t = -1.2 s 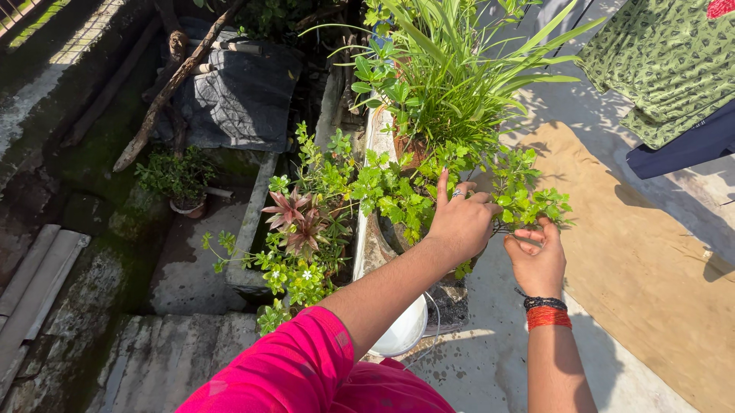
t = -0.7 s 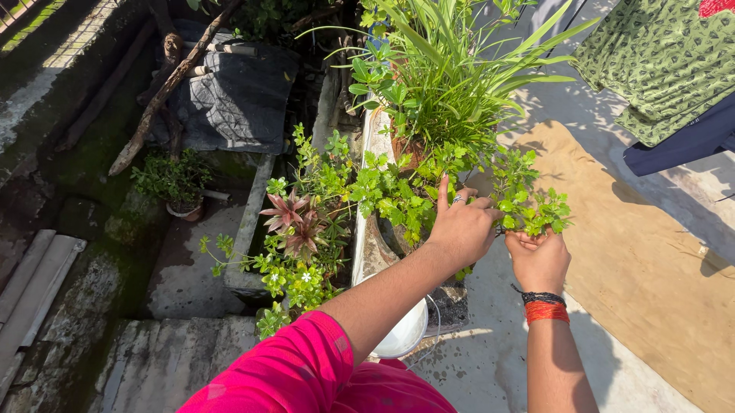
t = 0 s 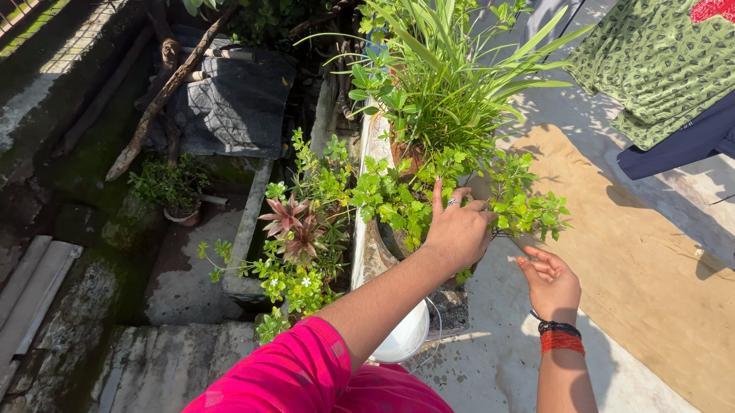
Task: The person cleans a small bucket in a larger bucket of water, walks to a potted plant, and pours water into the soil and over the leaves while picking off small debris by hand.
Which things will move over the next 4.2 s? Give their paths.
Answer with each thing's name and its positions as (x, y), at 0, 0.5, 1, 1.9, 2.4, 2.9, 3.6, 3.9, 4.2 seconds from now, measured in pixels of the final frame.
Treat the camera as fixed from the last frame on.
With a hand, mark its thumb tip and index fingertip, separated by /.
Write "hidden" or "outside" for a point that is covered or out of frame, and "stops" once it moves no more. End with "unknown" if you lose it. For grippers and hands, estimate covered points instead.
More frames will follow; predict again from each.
left hand: (484, 235)/(492, 217) (477, 237)/(491, 220) (475, 236)/(489, 218) (477, 233)/(489, 215) (474, 234)/(488, 217) (448, 228)/(455, 207) (458, 232)/(430, 191) (437, 221)/(416, 185) (436, 226)/(413, 188)
right hand: (517, 267)/(528, 250) (493, 238)/(507, 237) (502, 235)/(509, 234) (520, 265)/(541, 255) (514, 259)/(527, 248) (497, 233)/(497, 230) (442, 263)/(442, 237) (457, 265)/(457, 232) (485, 241)/(487, 230)

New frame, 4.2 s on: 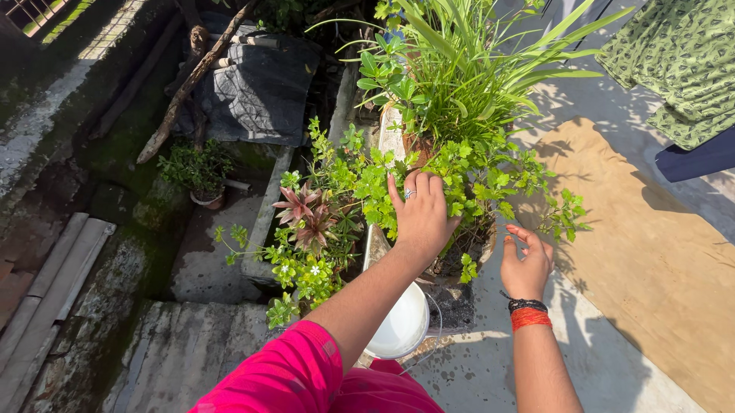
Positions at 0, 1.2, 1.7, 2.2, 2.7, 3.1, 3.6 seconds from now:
left hand: (457, 221)/(435, 181) (454, 224)/(434, 188) (455, 226)/(437, 191) (452, 218)/(461, 176) (475, 220)/(467, 212) (450, 226)/(450, 215) (437, 224)/(438, 213)
right hand: (509, 239)/(511, 229) (478, 227)/(492, 217) (491, 226)/(505, 216) (571, 233)/(581, 226) (507, 232)/(509, 218) (487, 228)/(505, 225) (477, 228)/(488, 222)

